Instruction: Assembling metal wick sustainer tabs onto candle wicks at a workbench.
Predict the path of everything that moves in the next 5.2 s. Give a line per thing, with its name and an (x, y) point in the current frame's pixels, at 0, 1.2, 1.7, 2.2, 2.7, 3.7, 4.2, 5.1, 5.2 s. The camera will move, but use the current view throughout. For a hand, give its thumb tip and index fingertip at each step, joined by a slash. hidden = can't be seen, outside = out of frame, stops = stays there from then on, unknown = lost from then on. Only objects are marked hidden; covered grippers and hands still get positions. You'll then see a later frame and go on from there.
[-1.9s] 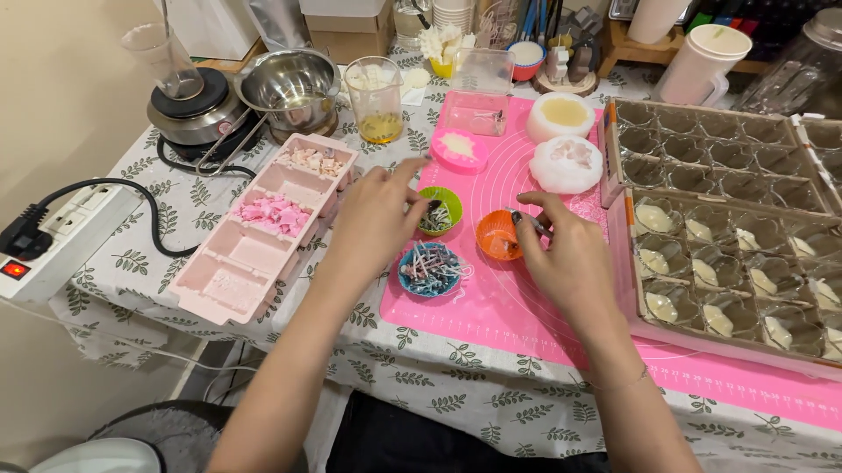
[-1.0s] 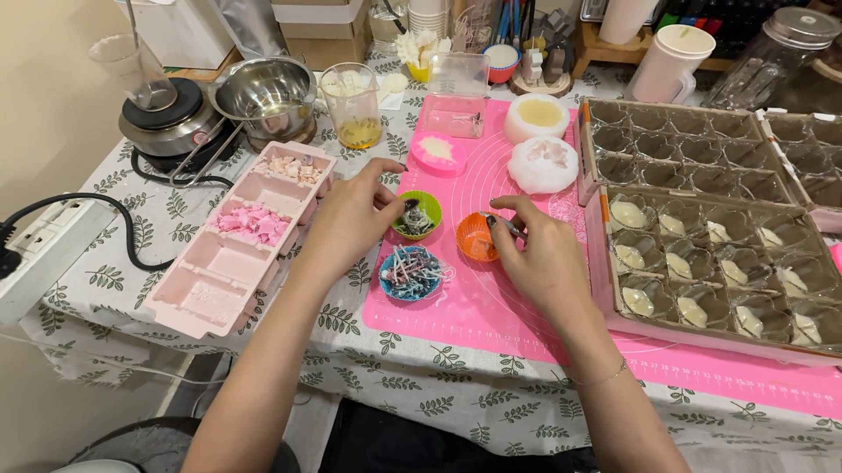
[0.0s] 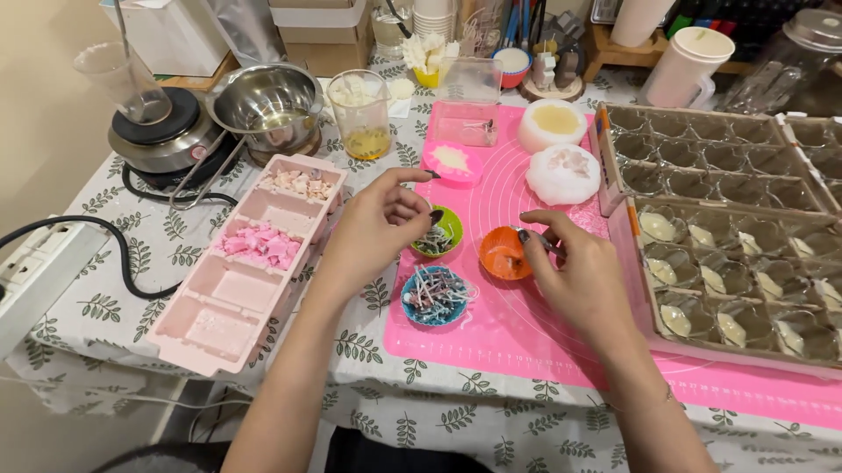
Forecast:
blue silicone cup of wicks: (434, 296) (434, 296) (434, 296) (434, 296) (434, 296) (434, 296) (406, 312) (368, 172) (376, 169)
small metal snips: (542, 243) hidden hidden hidden hidden hidden (523, 241) hidden hidden
left hand: (427, 220)/(428, 178) (468, 238)/(466, 230) (477, 228)/(470, 222) (458, 212)/(452, 205) (475, 239)/(471, 232) (433, 245)/(433, 231) (418, 305)/(396, 251) (387, 183)/(369, 140) (391, 182)/(378, 145)
right hand: (528, 241)/(528, 216) (502, 232)/(494, 221) (513, 208)/(508, 198) (511, 201)/(507, 188) (503, 226)/(502, 212) (527, 244)/(518, 228) (523, 248)/(517, 233) (516, 249)/(510, 236) (516, 248)/(510, 234)

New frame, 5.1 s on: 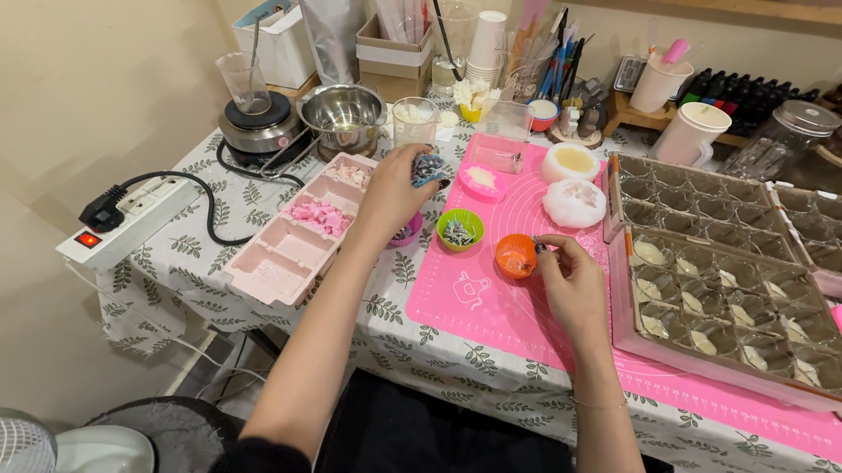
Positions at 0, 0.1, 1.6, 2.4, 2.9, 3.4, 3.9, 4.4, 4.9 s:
small metal snips: hidden hidden (549, 253) (546, 235) (526, 237) (533, 236) (547, 266) stops
left hand: (437, 186)/(426, 149) (438, 187)/(431, 156) (455, 207)/(463, 181) (514, 222)/(514, 197) (508, 221)/(507, 197) (514, 216)/(510, 192) (521, 227)/(513, 200) stops
right hand: (544, 254)/(539, 243) (544, 253)/(539, 242) (534, 244)/(537, 231) (546, 237)/(538, 222) (537, 254)/(527, 232) (542, 243)/(531, 231) (541, 241)/(529, 228) (545, 241)/(531, 228) (549, 242)/(532, 230)

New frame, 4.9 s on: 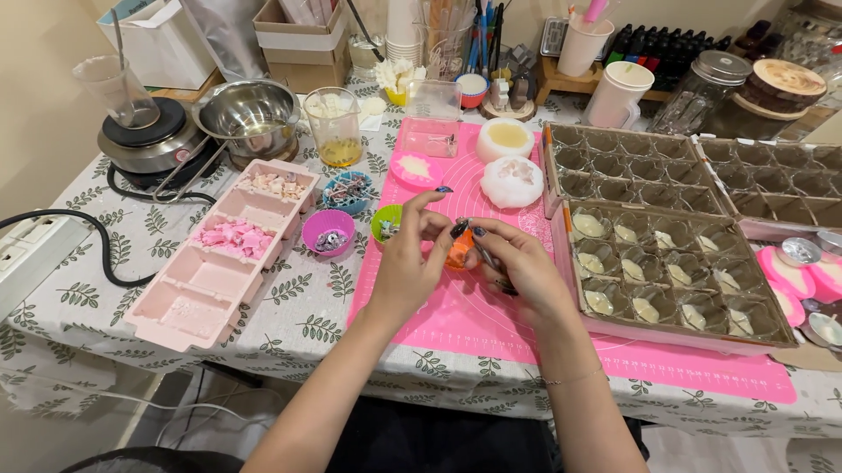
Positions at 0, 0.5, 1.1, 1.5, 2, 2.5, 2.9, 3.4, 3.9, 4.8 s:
short wick with metal tab: (464, 229) (465, 226) (464, 226) (449, 231) (446, 230) (447, 230) (449, 230) (448, 231) (447, 233) (442, 237)
right hand: (484, 237)/(466, 225) (483, 236)/(467, 225) (481, 234)/(466, 223) (474, 239)/(464, 213) (465, 240)/(458, 215) (465, 242)/(454, 216) (468, 243)/(454, 221) (474, 238)/(458, 216) stops

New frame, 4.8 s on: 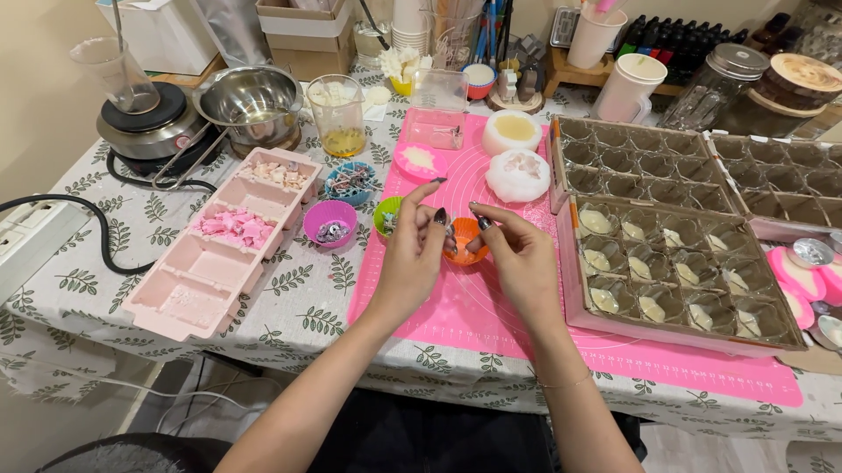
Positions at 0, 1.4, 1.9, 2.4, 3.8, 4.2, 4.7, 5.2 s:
green silicone cup of wicks: (388, 217) (388, 217) (388, 217) (388, 217) (388, 217) (388, 217) (402, 221) (407, 228)
orange silicone cup: (464, 242) (464, 242) (464, 242) (464, 242) (464, 242) (464, 242) (464, 242) (451, 267)
left hand: (441, 224)/(437, 186) (385, 223)/(385, 191) (381, 225)/(389, 183) (365, 215)/(383, 180) (333, 164)/(331, 124) (342, 176)/(333, 121) (411, 242)/(400, 183) (419, 241)/(410, 198)
right hand: (487, 230)/(472, 209) (473, 247)/(481, 240) (478, 242)/(480, 221) (478, 242)/(481, 218) (477, 243)/(479, 220) (477, 244)/(480, 221) (487, 243)/(497, 221) (472, 264)/(479, 244)

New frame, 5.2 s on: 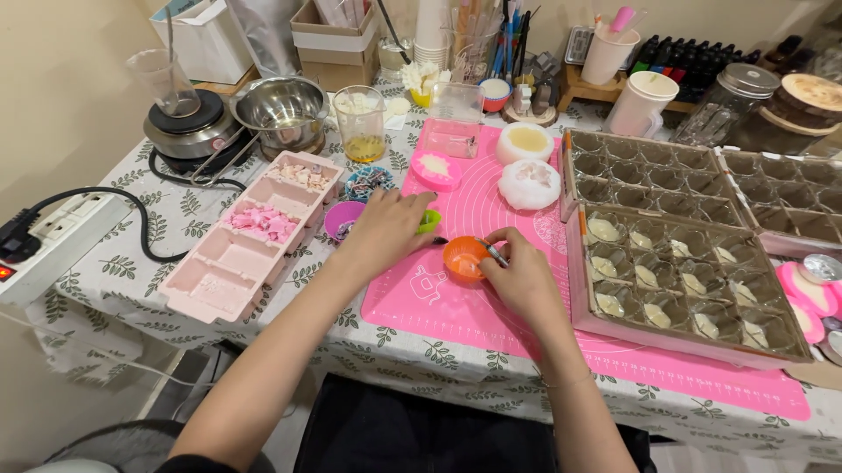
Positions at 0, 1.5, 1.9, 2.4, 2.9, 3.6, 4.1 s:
green silicone cup of wicks: (426, 222) (422, 304) stops
orange silicone cup: (466, 259) (484, 311) stops
small metal snips: (496, 254) (524, 302) stops
left hand: (436, 238)/(429, 198) (403, 288)/(448, 244) (390, 279)/(424, 230) (395, 286)/(434, 241) (397, 280)/(429, 240) (420, 285)/(436, 239) (419, 289)/(435, 247)
right hand: (485, 261)/(492, 243) (498, 301)/(514, 279) stops

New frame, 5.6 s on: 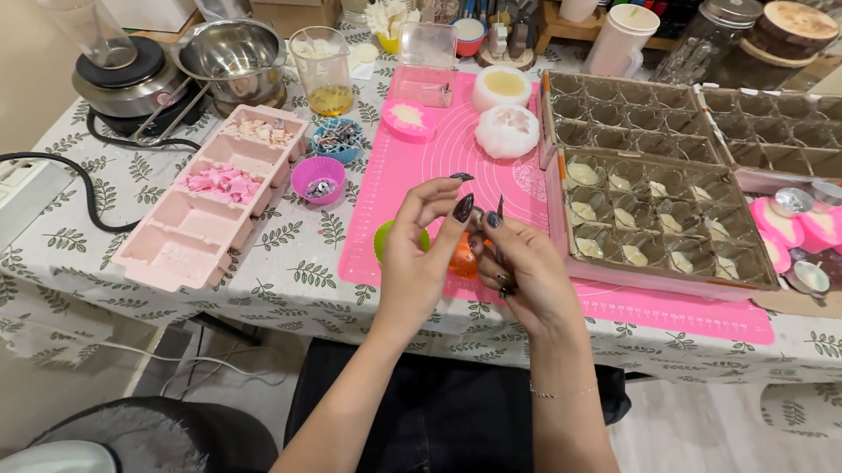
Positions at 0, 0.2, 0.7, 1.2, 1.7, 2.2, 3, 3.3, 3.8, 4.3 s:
small metal snips: (503, 250) (502, 250) (510, 253) (514, 238) (519, 241) (520, 236) hidden hidden hidden hidden
left hand: (465, 212)/(458, 184) (469, 217)/(453, 182) (458, 220)/(438, 183) (462, 218)/(442, 188) (464, 217)/(444, 190) (457, 228)/(434, 193) (456, 229)/(426, 201) (447, 229)/(422, 204) (452, 228)/(424, 210) (452, 231)/(419, 210)
right hand: (494, 220)/(477, 236) (495, 224)/(486, 243) (501, 227)/(482, 224) (483, 242)/(485, 218) (484, 243)/(488, 226) (488, 238)/(484, 223) (495, 238)/(482, 212) (479, 252)/(472, 213) (475, 248)/(470, 217) (477, 252)/(468, 223)

